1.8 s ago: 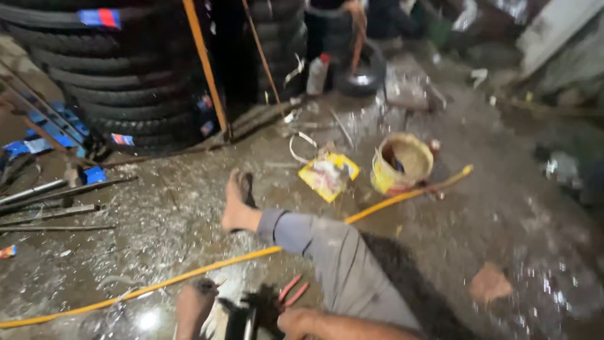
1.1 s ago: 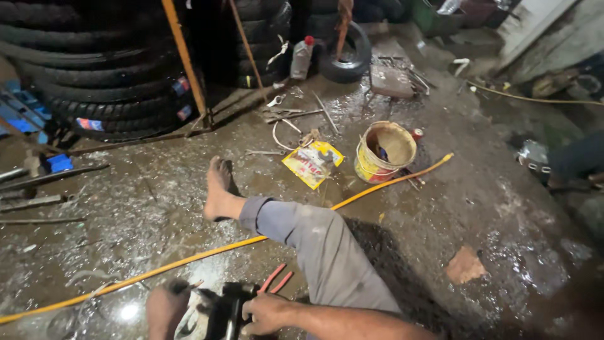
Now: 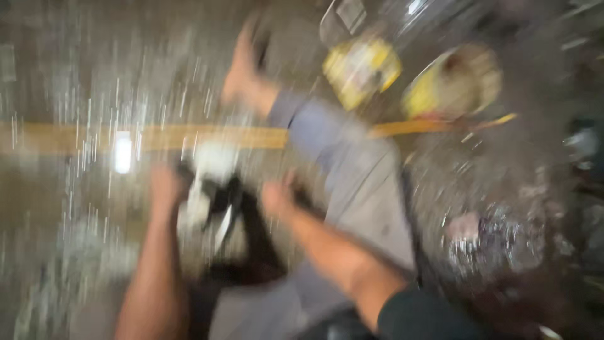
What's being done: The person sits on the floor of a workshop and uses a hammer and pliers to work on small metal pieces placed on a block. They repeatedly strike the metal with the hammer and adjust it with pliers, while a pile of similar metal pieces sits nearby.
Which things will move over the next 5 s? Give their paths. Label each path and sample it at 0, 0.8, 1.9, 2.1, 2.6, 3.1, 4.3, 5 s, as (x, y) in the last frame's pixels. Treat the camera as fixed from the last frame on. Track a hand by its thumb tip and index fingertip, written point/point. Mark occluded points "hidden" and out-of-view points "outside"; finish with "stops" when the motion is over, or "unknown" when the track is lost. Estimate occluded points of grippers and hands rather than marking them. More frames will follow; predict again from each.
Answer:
metal hammer: (226, 219) (241, 188) (223, 171) (220, 174) (216, 172) (216, 173) hidden hidden
small curved copper piece: hidden (193, 172) (205, 175) (202, 176) (201, 175) (200, 174) (209, 163) hidden
left hand: (190, 168)/(186, 169) (185, 179)/(180, 176) (197, 182)/(194, 178) (197, 181)/(193, 179) (198, 180)/(189, 178) (200, 181)/(189, 177) (204, 173)/(207, 171) (115, 193)/(110, 189)
right hand: (265, 189)/(266, 184) (228, 201)/(246, 196) (219, 187)/(228, 183) (220, 186)/(228, 179) (214, 185)/(224, 179) (219, 189)/(224, 181) (234, 183)/(239, 183) (187, 202)/(185, 193)

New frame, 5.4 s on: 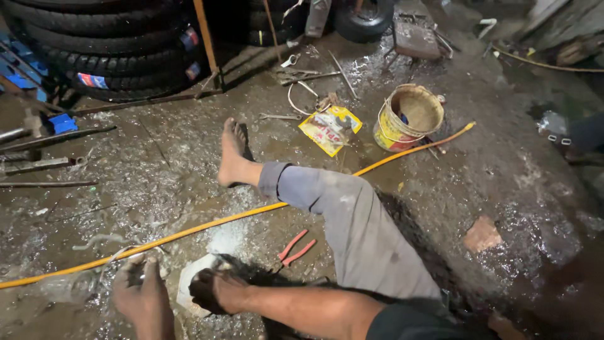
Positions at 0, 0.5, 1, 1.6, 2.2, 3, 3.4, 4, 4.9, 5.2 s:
red-handled pliers: (291, 254) (291, 254) (291, 254) (291, 254) (291, 254) (265, 253) (255, 256) (202, 257) (188, 272) (174, 299)
small curved copper piece: hidden hidden hidden (177, 250) (175, 246) (148, 247) (147, 244) (160, 241) (155, 243) (134, 250)
left hand: (153, 262)/(147, 258) (176, 257)/(173, 254) (165, 266)/(156, 267) (177, 260)/(172, 249) (178, 255)/(172, 245) (139, 254)/(140, 242) (143, 251)/(139, 238) (152, 247)/(148, 237) (150, 245)/(156, 237) (127, 250)/(133, 247)
right hand: (216, 294)/(212, 287) (236, 301)/(219, 290) (224, 304)/(218, 292) (186, 249)/(185, 242) (191, 239)/(191, 238) (271, 254)/(269, 243) (249, 257)/(255, 249) (219, 269)/(216, 257) (208, 284)/(214, 282) (207, 301)/(214, 302)

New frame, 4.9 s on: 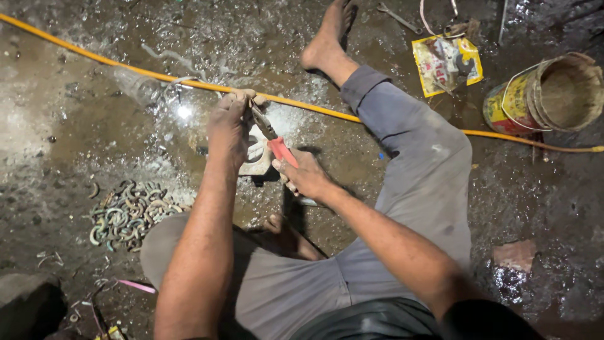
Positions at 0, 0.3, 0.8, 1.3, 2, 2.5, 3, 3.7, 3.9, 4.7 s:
metal hammer: (306, 200) (306, 200) (306, 200) (306, 200) (306, 200) (298, 182) (280, 157) (277, 116) (272, 132) (287, 122)
red-handled pliers: (277, 145) (258, 164) (248, 173) (258, 169) (287, 161) (296, 135) stops
small curved copper piece: (247, 98) (226, 93) (208, 87) (232, 75) (222, 90) (253, 114) (262, 127) (272, 129) stops
left hand: (243, 97)/(250, 92) (221, 89)/(227, 90) (202, 88)/(203, 89) (225, 84)/(230, 83) (227, 103)/(228, 88) (247, 120)/(242, 116) (258, 135)/(253, 131) (265, 132)/(261, 131) (264, 130)/(261, 131) (263, 136)/(260, 131)
right hand: (274, 164)/(278, 165) (269, 178)/(272, 182) (270, 191)/(275, 192) (277, 190)/(280, 194) (296, 177)/(299, 174) (313, 187)/(311, 184) (295, 176)/(304, 171) (292, 136)/(298, 135) (286, 142)/(294, 141) (288, 140)/(293, 141)

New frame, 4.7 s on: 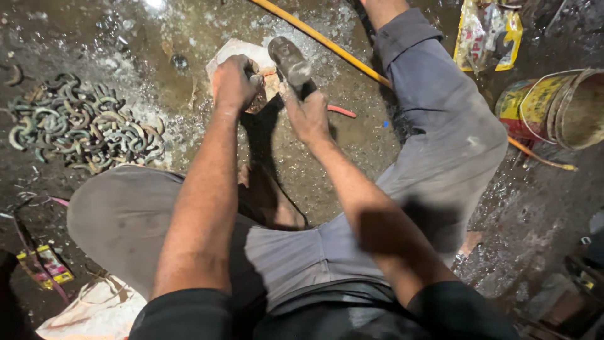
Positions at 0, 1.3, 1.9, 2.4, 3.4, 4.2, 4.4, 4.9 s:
metal hammer: (297, 76) (277, 136) stops
small curved copper piece: (266, 73) (262, 44) (250, 24) (243, 55) (237, 28) outside outside outside
left hand: (252, 79)/(250, 71) (251, 54)/(257, 63) outside unknown
right hand: (285, 94)/(288, 95) (268, 60)/(265, 57) (262, 53)/(265, 38) (250, 61)/(250, 53) (253, 56)/(242, 51) (268, 68)/(262, 64) (257, 65)/(255, 64) outside

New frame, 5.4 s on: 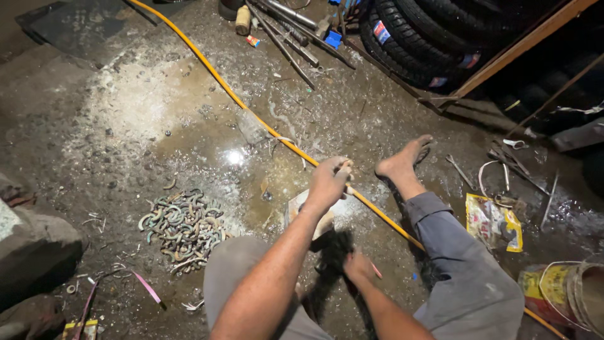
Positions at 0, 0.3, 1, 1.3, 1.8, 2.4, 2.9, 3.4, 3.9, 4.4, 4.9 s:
red-handled pliers: (370, 265) (367, 262) (361, 221) (371, 222) (365, 220) (348, 213) (334, 221) (334, 224) (338, 241) stops
small curved copper piece: (346, 166) (344, 170) (337, 163) (337, 157) (337, 157) (341, 164) (333, 170) (339, 170) (328, 163) (350, 159) (360, 169)
left hand: (348, 169)/(352, 165) (347, 174)/(348, 172) (338, 165)/(342, 163) (338, 160)/(343, 161) (338, 160)/(345, 157) (341, 168)/(347, 166) (334, 171)/(338, 174) (337, 171)/(339, 178) (328, 166)/(332, 165) (348, 167)/(348, 159) (351, 171)/(352, 167)
right hand: (392, 134)/(419, 149) (397, 130)/(423, 147) (372, 229)/(367, 224) (376, 236)/(369, 218) (372, 238)/(365, 227) (358, 239)/(353, 226) (331, 239)/(331, 240) (330, 243)/(331, 245) (334, 259)/(341, 263) (305, 251)/(312, 250) (318, 264)/(320, 246)

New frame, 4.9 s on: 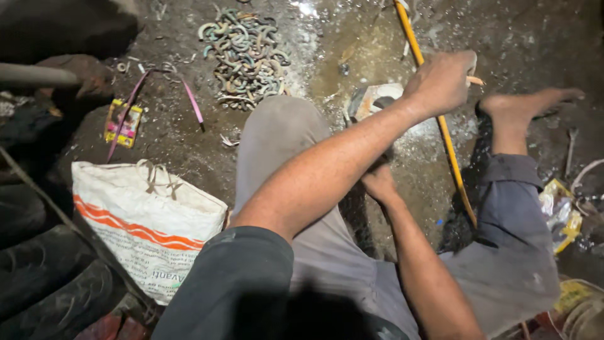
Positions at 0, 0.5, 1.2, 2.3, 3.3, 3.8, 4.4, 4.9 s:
metal hammer: hidden hidden (370, 185) (403, 152) (375, 180) stops
red-handled pliers: (387, 153) (382, 153) (417, 175) stops
small curved copper piece: (474, 81) (432, 59) (386, 121) (392, 123) (424, 113) (397, 109) (394, 124) (448, 126)
left hand: (460, 80)/(464, 75) (420, 69)/(419, 67) (383, 119)/(378, 113) (385, 119)/(381, 116) (415, 120)/(422, 104) unknown
right hand: (354, 167)/(361, 151) (387, 180)/(387, 160) (372, 187)/(379, 181) (392, 151)/(396, 154) (420, 118)/(422, 114) (389, 127)/(388, 123) (392, 129)/(394, 125) (438, 132)/(464, 113)

